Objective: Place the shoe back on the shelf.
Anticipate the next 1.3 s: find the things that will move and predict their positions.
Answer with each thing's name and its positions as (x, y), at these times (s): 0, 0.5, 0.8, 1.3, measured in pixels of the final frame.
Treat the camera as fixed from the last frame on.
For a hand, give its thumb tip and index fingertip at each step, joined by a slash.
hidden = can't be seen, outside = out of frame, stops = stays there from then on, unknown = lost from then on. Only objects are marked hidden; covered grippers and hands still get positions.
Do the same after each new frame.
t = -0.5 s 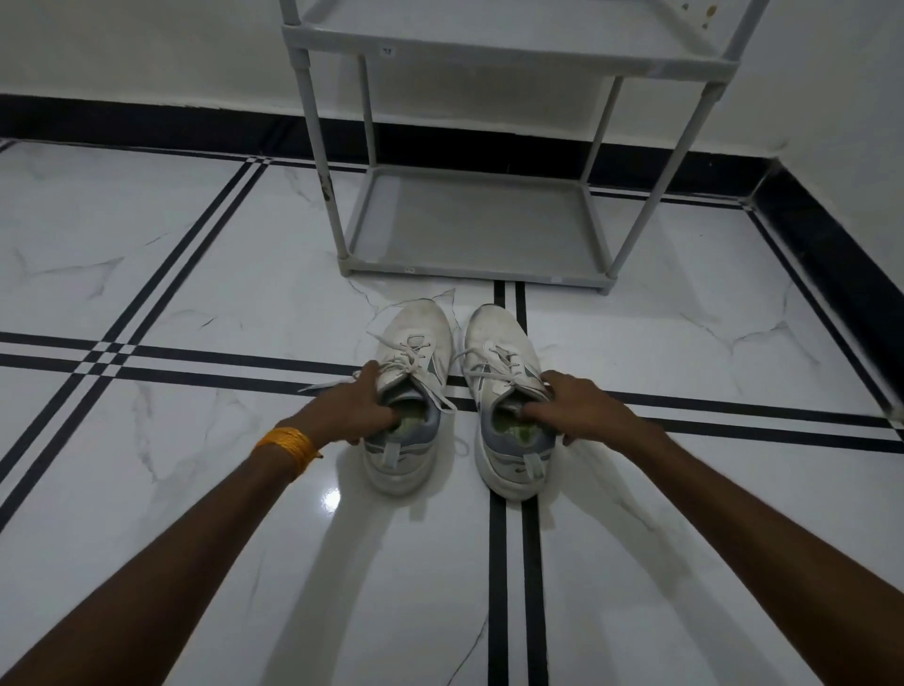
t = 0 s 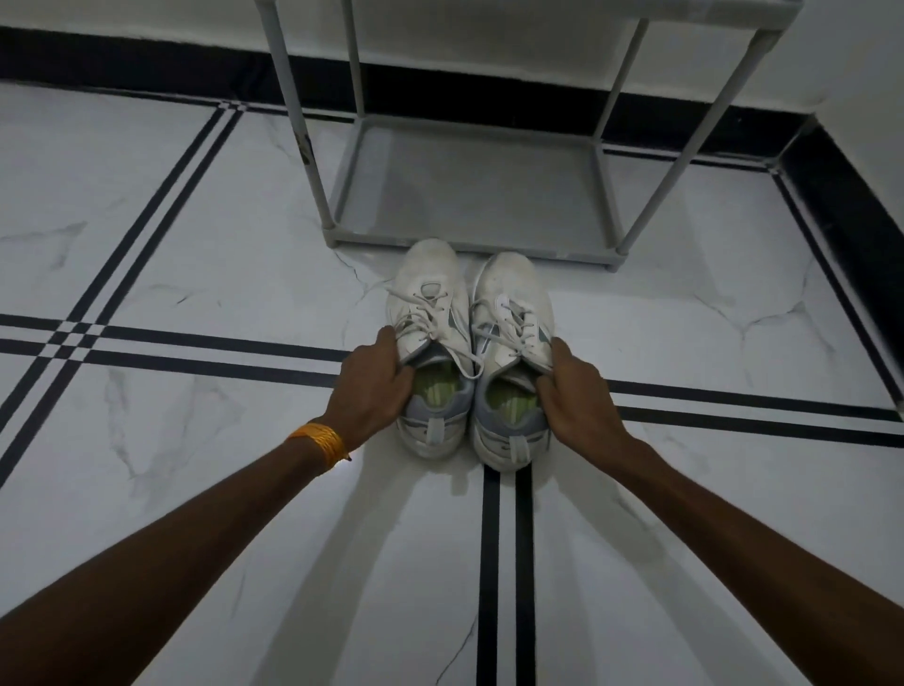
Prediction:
white lace-up sneaker: (431, 349) (448, 210) outside outside
white lace-up sneaker: (511, 361) (605, 224) outside outside
left hand: (410, 354)/(400, 340) (405, 229)/(387, 220) unknown
right hand: (542, 371)/(546, 355) (694, 242)/(670, 221) unknown

